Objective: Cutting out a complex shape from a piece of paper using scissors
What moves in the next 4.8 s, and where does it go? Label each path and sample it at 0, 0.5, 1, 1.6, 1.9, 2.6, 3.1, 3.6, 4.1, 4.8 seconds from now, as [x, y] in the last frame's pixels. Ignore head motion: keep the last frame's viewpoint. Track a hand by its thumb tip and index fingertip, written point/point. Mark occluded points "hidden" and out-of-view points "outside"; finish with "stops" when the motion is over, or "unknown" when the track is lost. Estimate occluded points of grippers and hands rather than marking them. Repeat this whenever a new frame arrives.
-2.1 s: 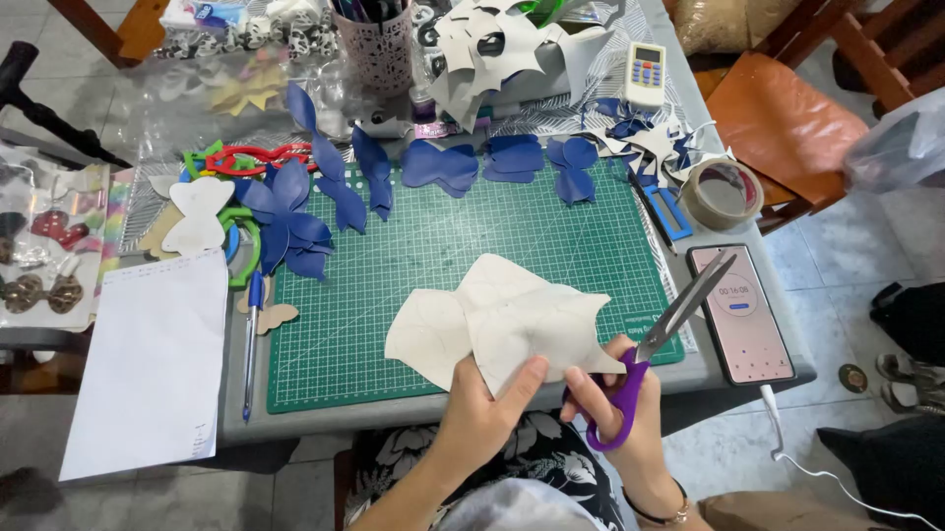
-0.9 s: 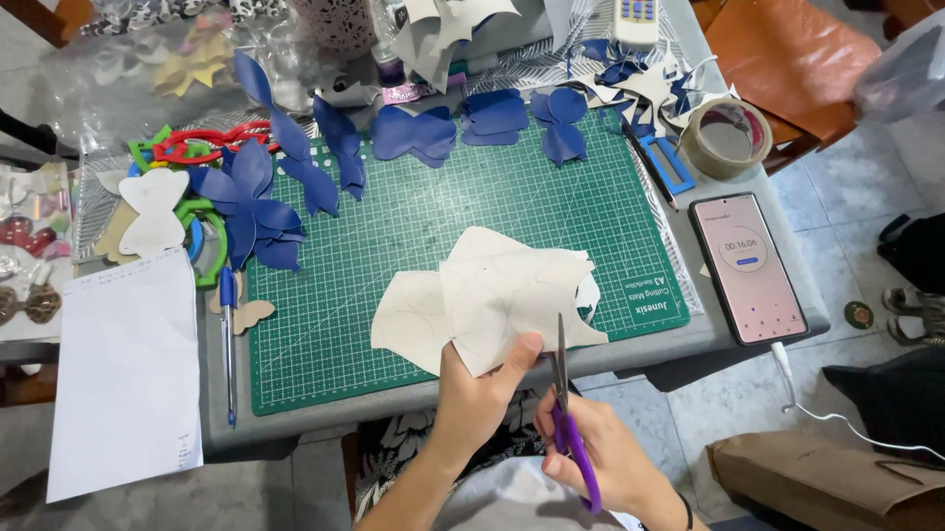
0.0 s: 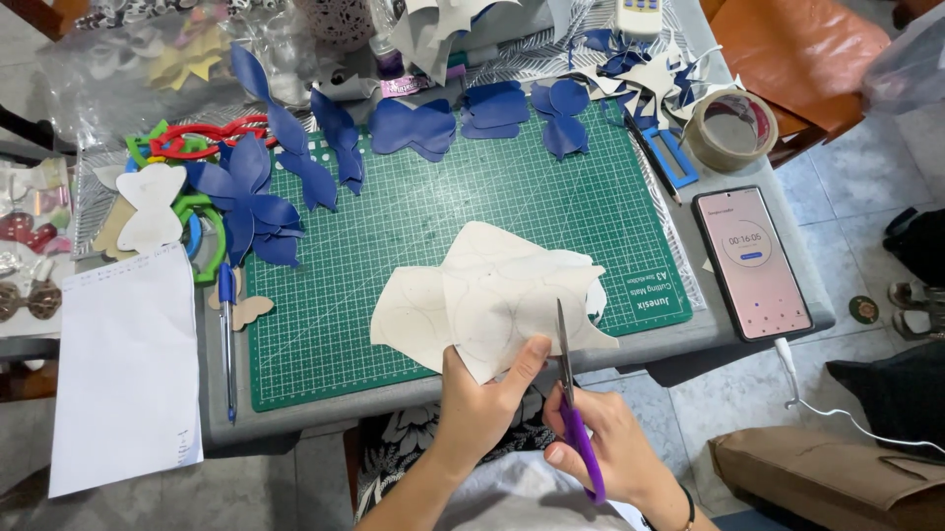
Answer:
purple-handled scissors: [569, 395] [575, 395] [599, 391] [589, 387] [589, 389] [591, 393] [595, 393] stops
white sheet with traced outlines: [515, 313] [521, 314] [508, 292] [491, 324] [489, 329] [491, 327] [487, 320] [488, 320] stops
left hand: [544, 341]/[534, 330] [468, 298]/[484, 294] [554, 337]/[530, 293] [545, 363]/[526, 334] [543, 365]/[528, 343] [538, 360]/[512, 317] [534, 360]/[510, 313] [532, 370]/[518, 331] [532, 372]/[515, 325] [528, 380]/[507, 317]
right hand: [547, 447]/[566, 437] [553, 452]/[573, 443] [594, 455]/[576, 439] [601, 461]/[561, 443] [595, 457]/[564, 447] [585, 455]/[578, 451] [587, 459]/[586, 461] [602, 467]/[592, 455] [602, 462]/[598, 455] [613, 471]/[605, 453]

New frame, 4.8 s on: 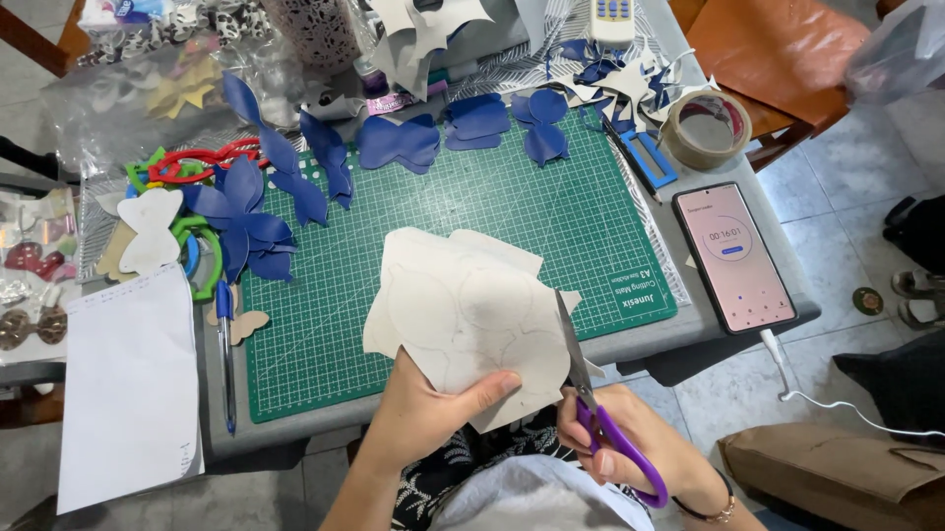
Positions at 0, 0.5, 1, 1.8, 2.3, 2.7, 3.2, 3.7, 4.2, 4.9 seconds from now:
purple-handled scissors: [583, 389] [583, 394] [584, 394] [579, 396] [581, 399] [579, 395] [582, 394] [586, 394] [590, 392] [554, 402]
white sheet with traced outlines: [478, 326] [475, 324] [481, 320] [491, 317] [494, 317] [502, 317] [502, 316] [502, 318] [505, 317] [492, 333]
left hand: [513, 378]/[492, 318] [508, 380]/[495, 328] [508, 386]/[500, 337] [505, 377]/[500, 351] [495, 378]/[445, 384] [502, 383]/[474, 372] [498, 384]/[476, 368] [498, 387]/[469, 373] [499, 388]/[482, 364] [517, 384]/[472, 411]
right hand: [593, 461]/[592, 447] [591, 469]/[601, 454] [596, 467]/[601, 449] [595, 478]/[598, 444] [601, 475]/[616, 447] [607, 474]/[612, 434] [613, 473]/[628, 431] [618, 471]/[632, 429] [621, 470]/[640, 425] [573, 470]/[559, 462]

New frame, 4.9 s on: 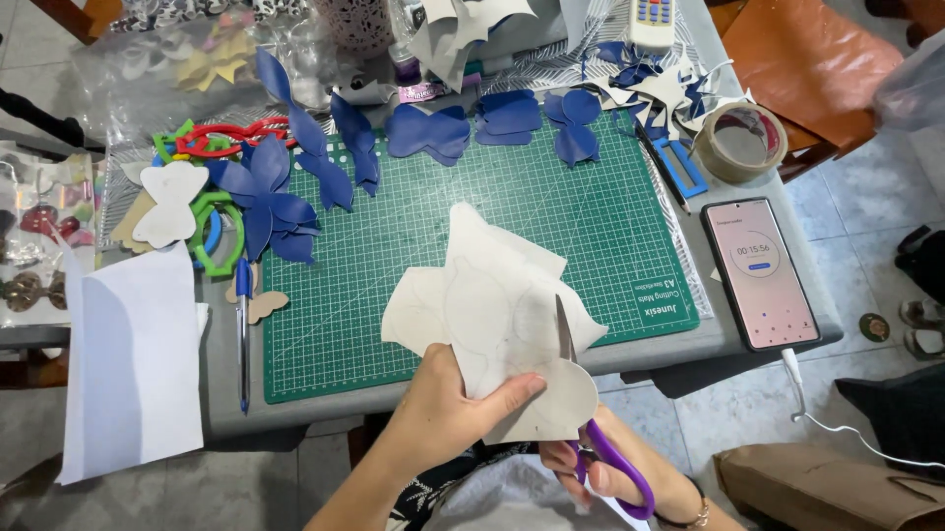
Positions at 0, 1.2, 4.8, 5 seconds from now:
white sheet with traced outlines: [517, 327] [523, 342] [511, 347] [507, 342]
left hand: [539, 380]/[492, 404] [548, 394]/[527, 357] [525, 365]/[506, 322] [521, 360]/[501, 319]
right hand: [596, 471]/[574, 462] [564, 476]/[567, 469] unknown

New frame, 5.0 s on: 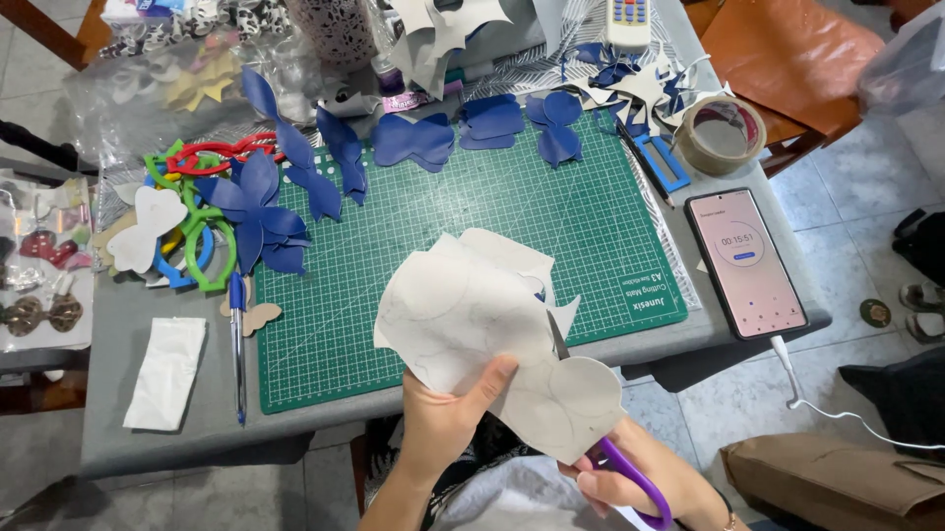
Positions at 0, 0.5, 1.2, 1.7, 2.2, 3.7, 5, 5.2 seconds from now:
white sheet with traced outlines: [496, 347] [504, 348] [500, 359] [497, 357] [497, 358] [505, 332] [518, 340] [517, 342]
left hand: [511, 364]/[490, 323] [525, 379]/[502, 335] [517, 382]/[500, 336] [516, 392]/[506, 345] [514, 395]/[506, 361] [507, 371]/[499, 350] [512, 386]/[524, 331] [511, 389]/[528, 324]
right hand: [576, 477]/[591, 478] [581, 455]/[557, 452] [584, 460]/[606, 491] [594, 472]/[605, 477] [596, 471]/[607, 472] [602, 479]/[618, 457] [619, 480]/[626, 443] [619, 481]/[631, 441]

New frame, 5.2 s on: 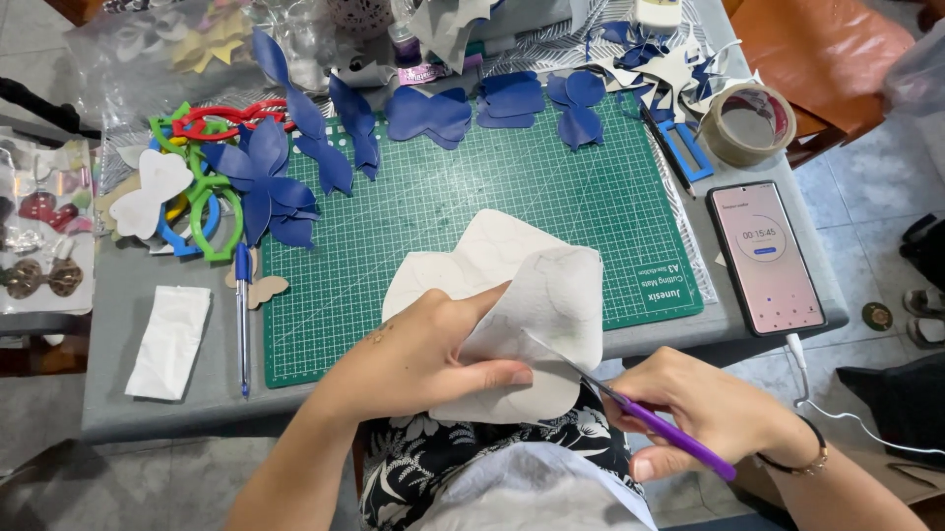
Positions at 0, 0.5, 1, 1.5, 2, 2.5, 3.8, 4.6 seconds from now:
purple-handled scissors: [608, 392] [612, 391] [613, 388] [600, 389] [587, 390] [587, 389] [573, 351] [578, 361]
white sheet with traced outlines: [534, 329] [532, 334] [531, 335] [537, 369] [536, 358] [535, 327] [536, 278] [543, 287]
left hand: [527, 376]/[546, 310] [527, 383]/[555, 281] [528, 381]/[553, 281] [554, 365]/[537, 331] [552, 371]/[540, 332] [526, 353]/[509, 252] [547, 349]/[537, 327] [528, 311]/[505, 349]
right hand: [635, 475]/[644, 435] [639, 472]/[659, 423] [638, 468]/[659, 422] [609, 460]/[606, 440] [579, 455]/[558, 455] [595, 459]/[603, 437] [546, 405]/[573, 402] [573, 435]/[587, 401]

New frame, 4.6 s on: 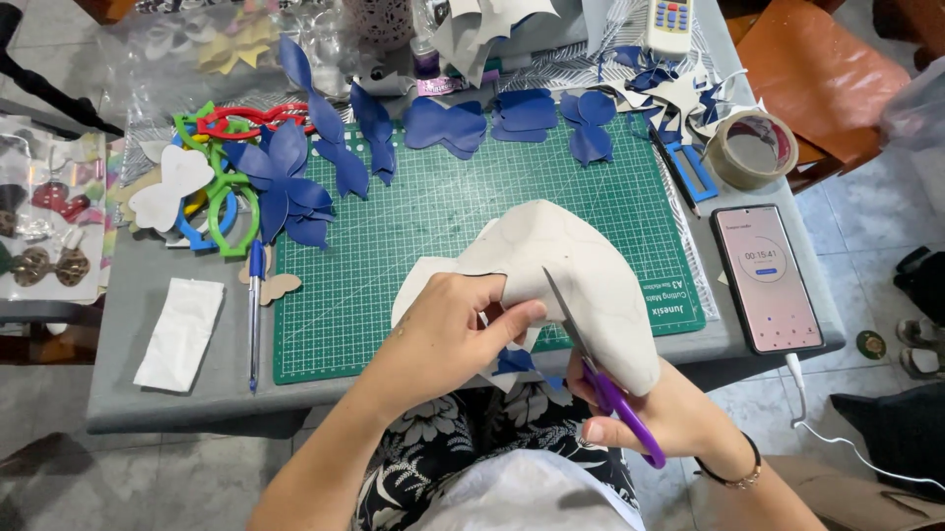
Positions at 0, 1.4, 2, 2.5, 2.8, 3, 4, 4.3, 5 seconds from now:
purple-handled scissors: [588, 361] [584, 369] [582, 373] [586, 380] [591, 376] [591, 373] [588, 380] [591, 379] [595, 383]
left hand: [543, 309]/[518, 345] [562, 333]/[533, 366] [561, 344]/[533, 380] [559, 344]/[548, 361] [566, 335]/[555, 305] [567, 340]/[551, 308] [559, 345]/[545, 320] [557, 347]/[545, 324] [563, 347]/[544, 292]
right hand: [581, 432]/[594, 402] [582, 436]/[568, 427] [593, 444]/[564, 439] [579, 446]/[575, 446] [584, 441]/[574, 434] [597, 439]/[574, 429] [591, 446]/[583, 432] [590, 450]/[594, 439] [597, 451]/[591, 437]

